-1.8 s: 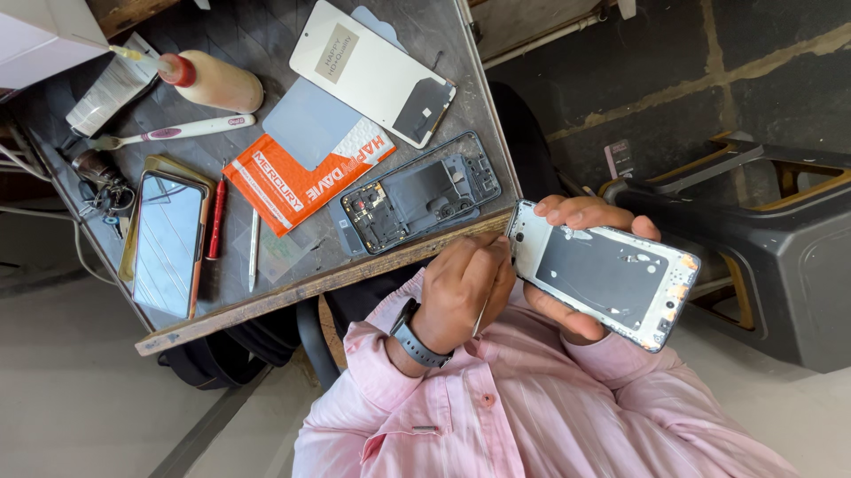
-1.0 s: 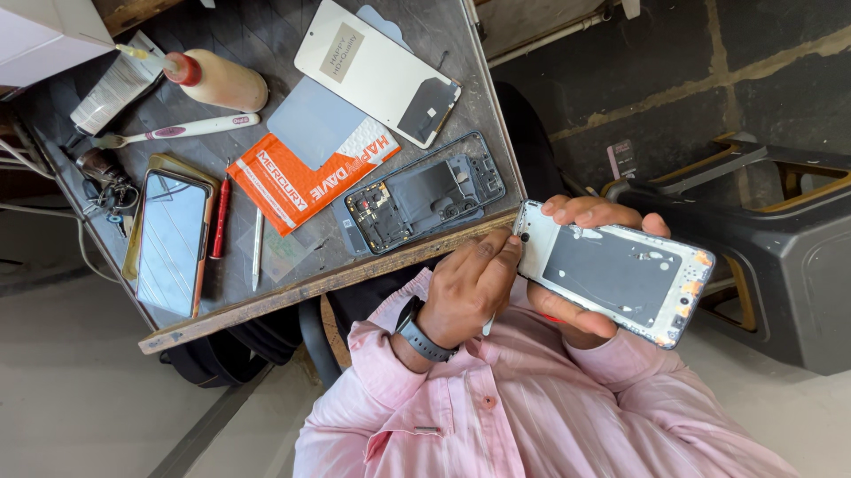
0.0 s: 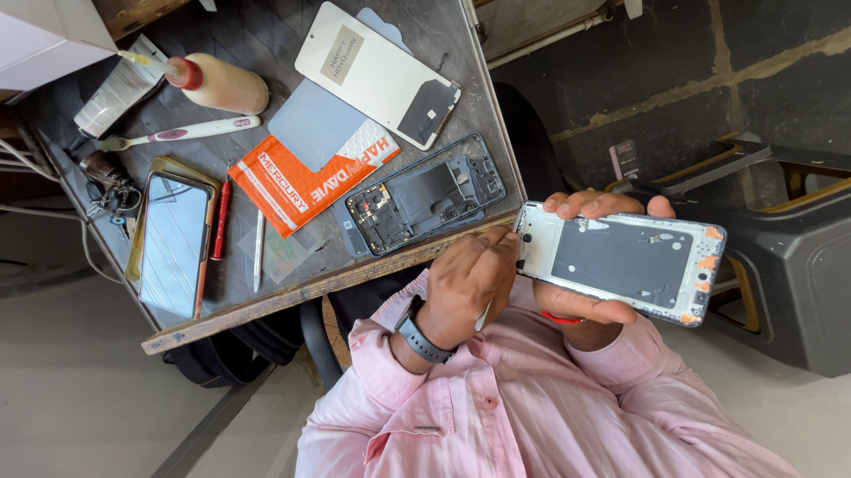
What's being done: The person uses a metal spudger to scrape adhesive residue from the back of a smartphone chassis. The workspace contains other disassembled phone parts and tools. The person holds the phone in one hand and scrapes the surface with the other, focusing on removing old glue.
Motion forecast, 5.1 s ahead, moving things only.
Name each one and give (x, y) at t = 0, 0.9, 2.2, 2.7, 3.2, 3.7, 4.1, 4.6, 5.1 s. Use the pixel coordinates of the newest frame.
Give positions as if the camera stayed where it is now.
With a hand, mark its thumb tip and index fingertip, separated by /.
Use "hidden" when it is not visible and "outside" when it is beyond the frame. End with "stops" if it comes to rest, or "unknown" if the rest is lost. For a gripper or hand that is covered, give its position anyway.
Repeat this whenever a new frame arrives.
white smartphone chassis: (618, 263) (622, 239) (626, 221) (628, 222) (625, 223) (617, 264) stops
metal tweezers (scraping tool): (496, 279) (487, 265) stops
left hand: (509, 258)/(516, 238) (506, 246)/(504, 234) (498, 246)/(495, 236) (505, 247)/(500, 233) (505, 252)/(503, 237) (497, 254)/(496, 241) stops
right hand: (638, 329)/(670, 202) (665, 302)/(660, 184) (682, 273)/(648, 168) (682, 277)/(656, 168) (678, 286)/(656, 169) (632, 336)/(666, 205) stops

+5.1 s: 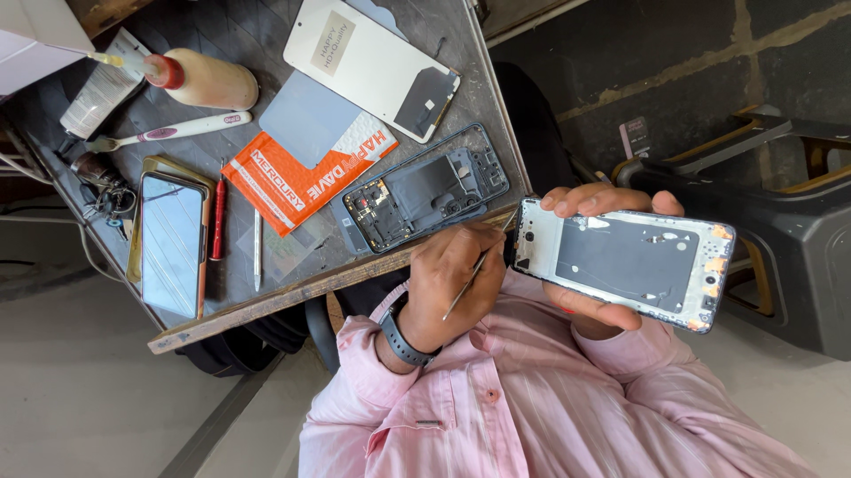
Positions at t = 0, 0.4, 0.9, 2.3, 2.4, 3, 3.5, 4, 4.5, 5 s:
white smartphone chassis: (622, 262) (617, 262) (616, 265) (625, 192) (626, 188) (628, 186) (630, 187) stops
metal tweezers (scraping tool): (479, 266) (472, 264) (475, 264) (481, 284) (479, 288) (482, 289) (489, 283) (483, 284) (469, 296) (476, 287)
left hand: (496, 246)/(493, 236) (492, 242)/(487, 238) (493, 244)/(490, 239) (498, 267)/(502, 253) (493, 271)/(496, 258) (499, 266)/(499, 256) (506, 259)/(511, 248) (506, 258)/(503, 251) (492, 281)/(484, 272) (495, 270)/(491, 258)
right hand: (642, 337)/(676, 201) (637, 334)/(671, 199) (628, 342)/(670, 211) (703, 216)/(607, 137) (702, 214)/(607, 138) (702, 211)/(604, 133) (704, 209)/(607, 134) (704, 208)/(608, 135) (708, 211)/(608, 138) (707, 220)/(611, 141)

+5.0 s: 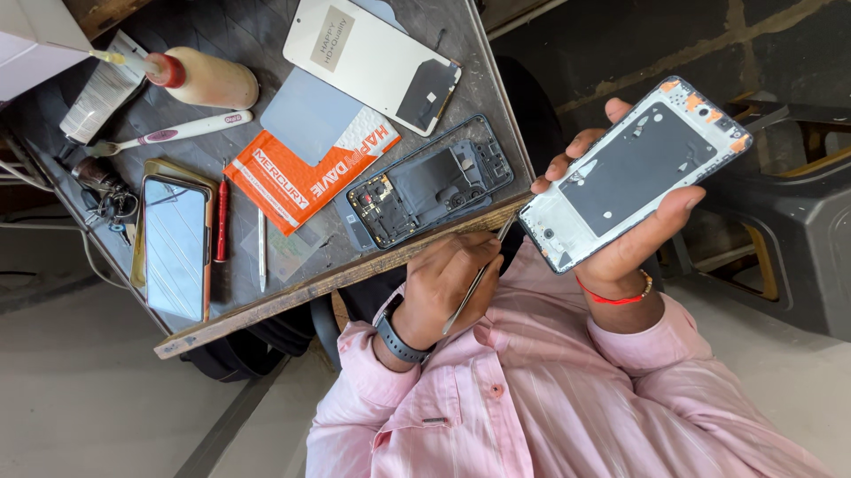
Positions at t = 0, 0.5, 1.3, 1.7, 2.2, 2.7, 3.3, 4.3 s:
white smartphone chassis: (633, 174) (633, 174) (635, 177) (599, 255) (584, 249) (594, 210) (625, 179) (620, 182)
left hand: (497, 259)/(493, 246) (502, 253)/(499, 241) (488, 258)/(479, 248) (495, 260)/(478, 242) (496, 257)/(479, 240) (490, 264)/(475, 249) (491, 263)/(486, 251) (497, 268)/(500, 255)
right hand: (714, 198)/(612, 122) (712, 196)/(610, 119) (719, 209)/(616, 127) (660, 271)/(540, 203) (638, 256)/(544, 182) (650, 215)/(563, 150) (698, 216)/(598, 128) (694, 209)/(590, 132)

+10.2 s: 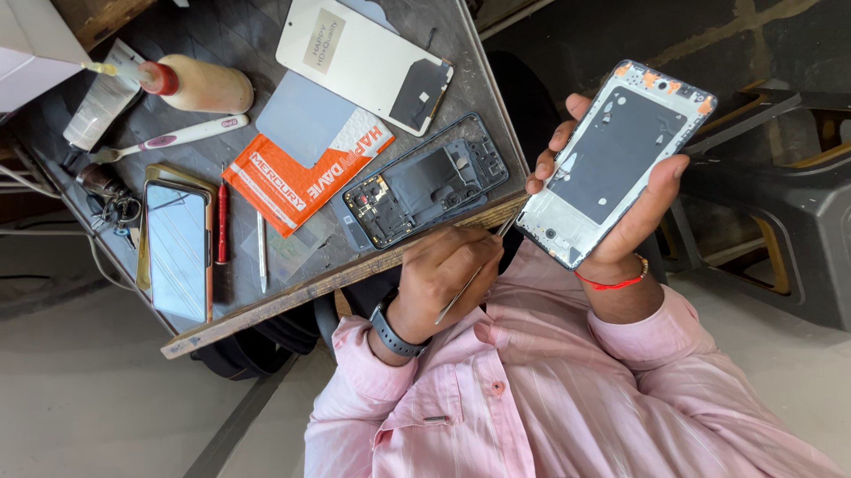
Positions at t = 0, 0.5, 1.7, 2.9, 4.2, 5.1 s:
white smartphone chassis: (614, 165) (614, 165) (616, 165) (614, 173) (608, 173) (576, 253)
left hand: (496, 256)/(496, 243) (493, 257)/(495, 246) (499, 254)/(499, 243) (509, 244)/(505, 237) (492, 256)/(488, 248) (502, 252)/(485, 240)
right hand: (697, 164)/(576, 120) (698, 164)/(577, 120) (699, 167)/(581, 119) (693, 171)/(613, 105) (683, 181)/(575, 125) (643, 249)/(532, 185)

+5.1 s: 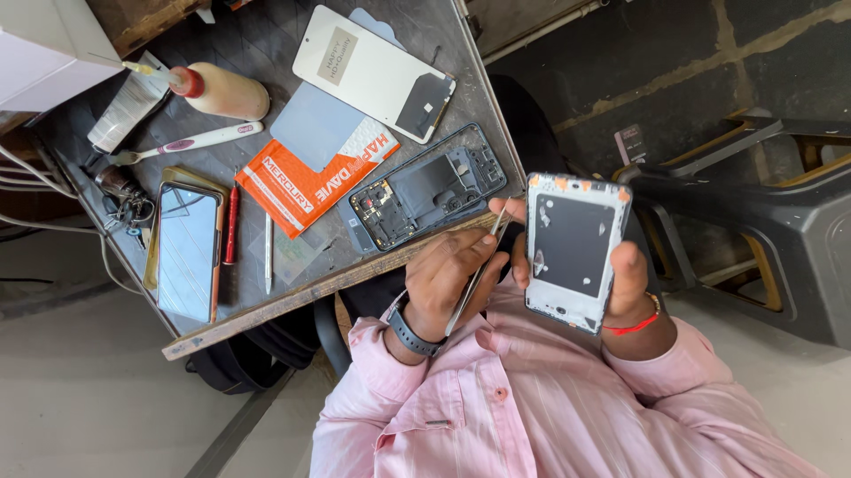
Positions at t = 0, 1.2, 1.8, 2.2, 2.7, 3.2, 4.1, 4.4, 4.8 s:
white smartphone chassis: (574, 252) (592, 224) (602, 216) (614, 183) (610, 187) stops
metal tweezers (scraping tool): (476, 272) (463, 265) (455, 271) (471, 286) (486, 288) (490, 288) (496, 284) (500, 277) (499, 273)
left hand: (504, 253)/(488, 240) (491, 251)/(468, 239) (477, 257)/(464, 245) (490, 272)/(482, 264) (501, 270)/(498, 260) (509, 262)/(506, 251) (513, 260)/(510, 248) (517, 258)/(515, 246) (519, 253)/(517, 242)
right hand: (638, 247)/(532, 189) (653, 226)/(563, 160) (687, 206)/(583, 152) (683, 188)/(584, 138) (682, 188)/(581, 138) (678, 192)/(579, 141) (677, 184)/(579, 139) stops

